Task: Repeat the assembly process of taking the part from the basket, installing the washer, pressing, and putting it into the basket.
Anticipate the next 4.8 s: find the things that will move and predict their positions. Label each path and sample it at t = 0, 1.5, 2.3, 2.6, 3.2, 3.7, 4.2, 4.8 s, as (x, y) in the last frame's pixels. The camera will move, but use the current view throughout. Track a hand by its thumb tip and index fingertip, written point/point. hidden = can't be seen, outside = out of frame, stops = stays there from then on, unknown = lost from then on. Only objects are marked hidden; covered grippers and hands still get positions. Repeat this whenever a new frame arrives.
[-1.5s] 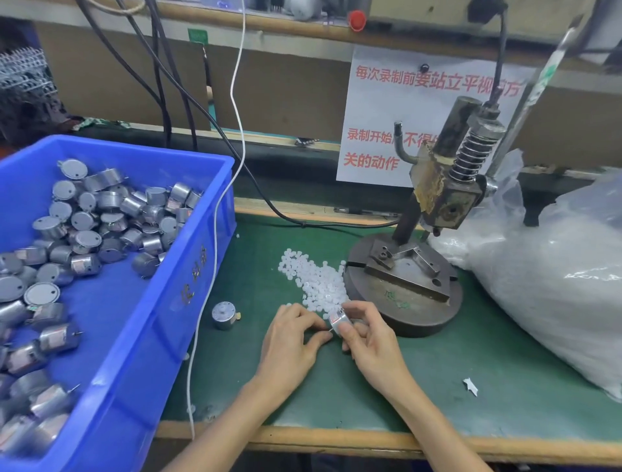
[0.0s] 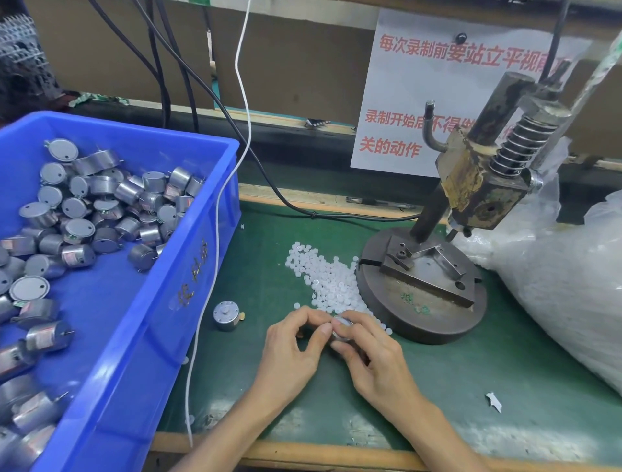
small silver cylindrical motor: (340, 328) (434, 265) (433, 259) (431, 259) (432, 257) (465, 311) outside hidden
metal press lever with green tape: (581, 97) (581, 97) outside outside (582, 112) stops
small white plastic washer: hidden (440, 258) (435, 253) (435, 252) (435, 251) (469, 308) outside hidden
left hand: (327, 325)/(337, 330) (439, 270)/(430, 252) (442, 266)/(428, 245) (440, 266)/(428, 246) (441, 263)/(430, 244) (482, 326)/(467, 303) outside outside
right hand: (337, 338)/(333, 329) (447, 267)/(443, 252) outside outside (532, 201)/(541, 189) (476, 305)/(465, 310) outside outside

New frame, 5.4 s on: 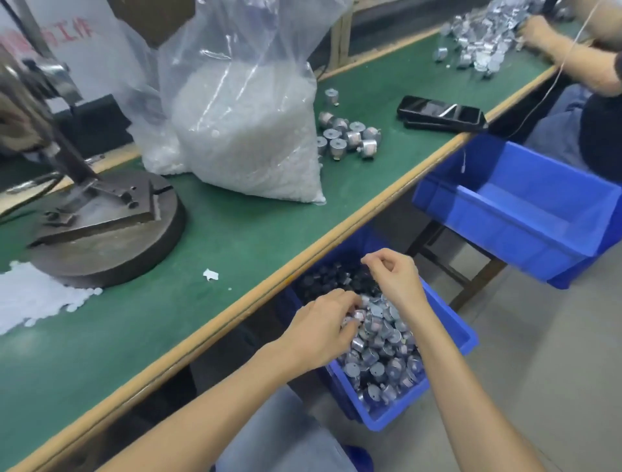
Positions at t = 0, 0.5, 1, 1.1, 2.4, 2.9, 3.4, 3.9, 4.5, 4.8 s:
small silver cylindrical motor: hidden hidden hidden hidden (15, 317) (20, 314) (25, 319) (18, 327) (16, 326) (15, 331)
left hand: (357, 313)/(364, 293) outside outside outside outside (14, 323)/(25, 322) outside/(6, 326) (12, 332)/(13, 322) (4, 347)/(8, 317) (6, 350)/(9, 323)
right hand: (365, 257)/(361, 266) (2, 230)/outside outside outside (20, 323)/(4, 308) (26, 317)/(6, 305) (28, 320)/(17, 312) (21, 329)/(3, 315) (16, 337)/outside (16, 341)/outside

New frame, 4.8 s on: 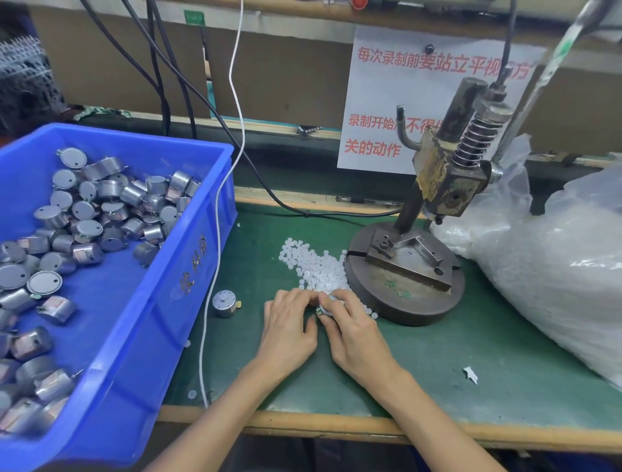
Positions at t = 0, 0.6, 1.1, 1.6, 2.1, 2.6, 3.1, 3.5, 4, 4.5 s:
small silver cylindrical motor: (327, 309) (342, 303) (335, 305) (417, 258) (412, 246) (414, 247) (414, 247) (413, 247) (455, 292) outside
metal press lever with green tape: (543, 81) (543, 81) (543, 81) (543, 81) (543, 81) (555, 76) (614, 159) (576, 82) (534, 92) (534, 92)
small white plastic washer: hidden hidden (325, 300) (419, 251) (414, 241) (417, 241) (416, 242) (416, 242) (459, 289) hidden
left hand: (310, 315)/(322, 299) (327, 317)/(330, 319) (326, 305)/(329, 304) (423, 254)/(420, 247) (421, 247)/(413, 235) (429, 249)/(415, 232) (426, 247)/(411, 231) (424, 248)/(411, 232) (447, 298)/(456, 284) outside
right hand: (325, 317)/(320, 297) (347, 300)/(337, 288) (331, 311)/(331, 291) (414, 264)/(424, 252) (409, 250)/(420, 233) (564, 51)/(563, 44) (601, 136)/(597, 155) (512, 152)/(514, 130) (445, 285)/(441, 276) outside

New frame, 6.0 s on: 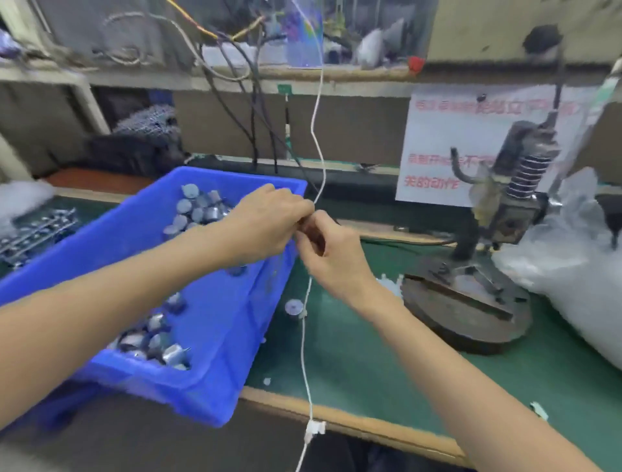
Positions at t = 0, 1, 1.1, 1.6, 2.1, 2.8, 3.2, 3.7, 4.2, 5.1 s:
small silver cylindrical motor: hidden (251, 224) (283, 218) (396, 319) (397, 321) (387, 327) (386, 325) (381, 328) (391, 332) (470, 272)
small white plastic washer: hidden hidden hidden hidden hidden hidden hidden hidden (391, 336) (472, 267)
left hand: (293, 218)/(301, 221) (251, 212)/(245, 223) (285, 208)/(277, 224) (361, 311)/(354, 305) (382, 336)/(380, 337) (377, 337)/(375, 324) (376, 336)/(376, 323) (360, 335)/(378, 316) (380, 336)/(400, 302) (480, 277)/(464, 265)
right hand: (300, 235)/(302, 236) (235, 233)/(239, 204) (265, 224)/(272, 197) (386, 322)/(389, 311) (397, 323)/(396, 314) (381, 330)/(382, 322) (382, 327)/(382, 321) (380, 336)/(373, 320) (394, 313)/(393, 316) (487, 288)/(479, 277)

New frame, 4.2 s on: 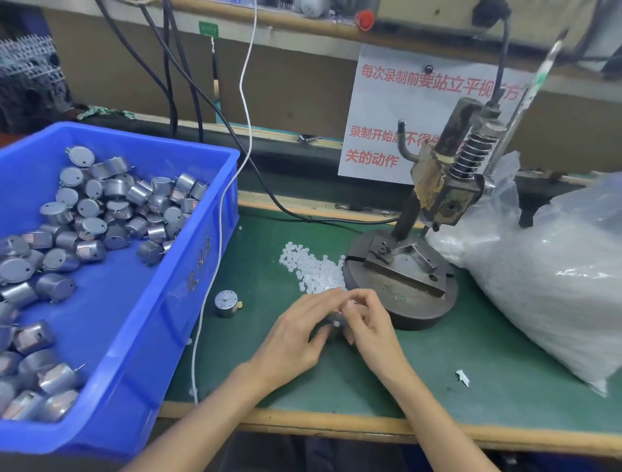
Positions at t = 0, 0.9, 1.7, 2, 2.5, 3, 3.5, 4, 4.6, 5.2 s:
small silver cylindrical motor: (336, 320) (412, 253) (410, 253) (410, 253) (410, 253) (466, 337) outside hidden hidden hidden
metal press lever with green tape: (525, 103) (525, 103) (580, 180) (588, 159) (528, 108) stops
small white plastic washer: (336, 324) (413, 248) (412, 250) (411, 249) (412, 249) (468, 333) outside hidden hidden hidden
left hand: (325, 325)/(346, 288) (420, 258)/(406, 246) (423, 257)/(409, 247) (423, 257)/(409, 246) (420, 257)/(408, 245) (470, 349)/(473, 336) outside outside (488, 351)/(490, 349) (182, 198)/(186, 189)
right hand: (339, 300)/(339, 303) (426, 268)/(419, 258) (557, 149)/(559, 182) (563, 136)/(559, 165) (441, 281)/(435, 270) (466, 334)/(457, 334) outside outside (494, 318)/(494, 343) (214, 198)/(209, 207)

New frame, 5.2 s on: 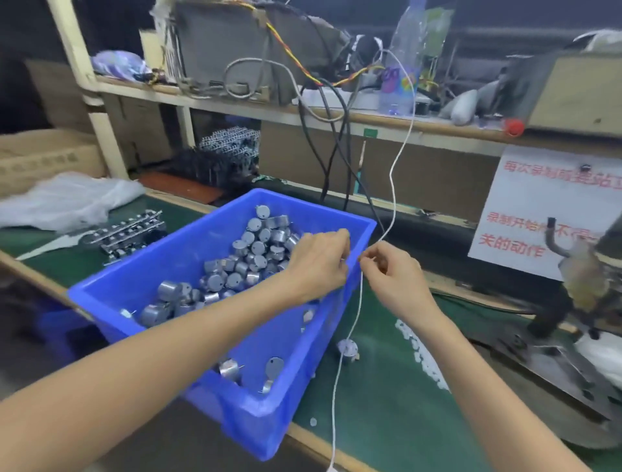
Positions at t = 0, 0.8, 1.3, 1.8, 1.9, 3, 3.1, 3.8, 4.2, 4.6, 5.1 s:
small silver cylindrical motor: hidden hidden (456, 311) (469, 399) (466, 397) (458, 401) (455, 401) (445, 402) (442, 402) (490, 396) (555, 362)
small white plastic washer: hidden hidden hidden hidden hidden hidden hidden hidden hidden (486, 393) (558, 356)
left hand: (339, 256)/(342, 249) (294, 282)/(275, 277) (444, 278)/(425, 287) (425, 363)/(422, 365) (427, 361)/(423, 363) (441, 410)/(443, 388) (429, 399)/(438, 377) (413, 386)/(424, 382) (399, 389)/(426, 380) (484, 415)/(492, 390) (558, 365)/(557, 351)
right hand: (364, 260)/(360, 266) (318, 261)/(310, 256) (437, 310)/(447, 300) (453, 396)/(460, 381) (458, 397)/(463, 378) (454, 400)/(455, 384) (451, 402)/(449, 386) (443, 408)/(435, 382) (440, 412)/(432, 387) (499, 394)/(483, 391) (567, 410)/(560, 384)

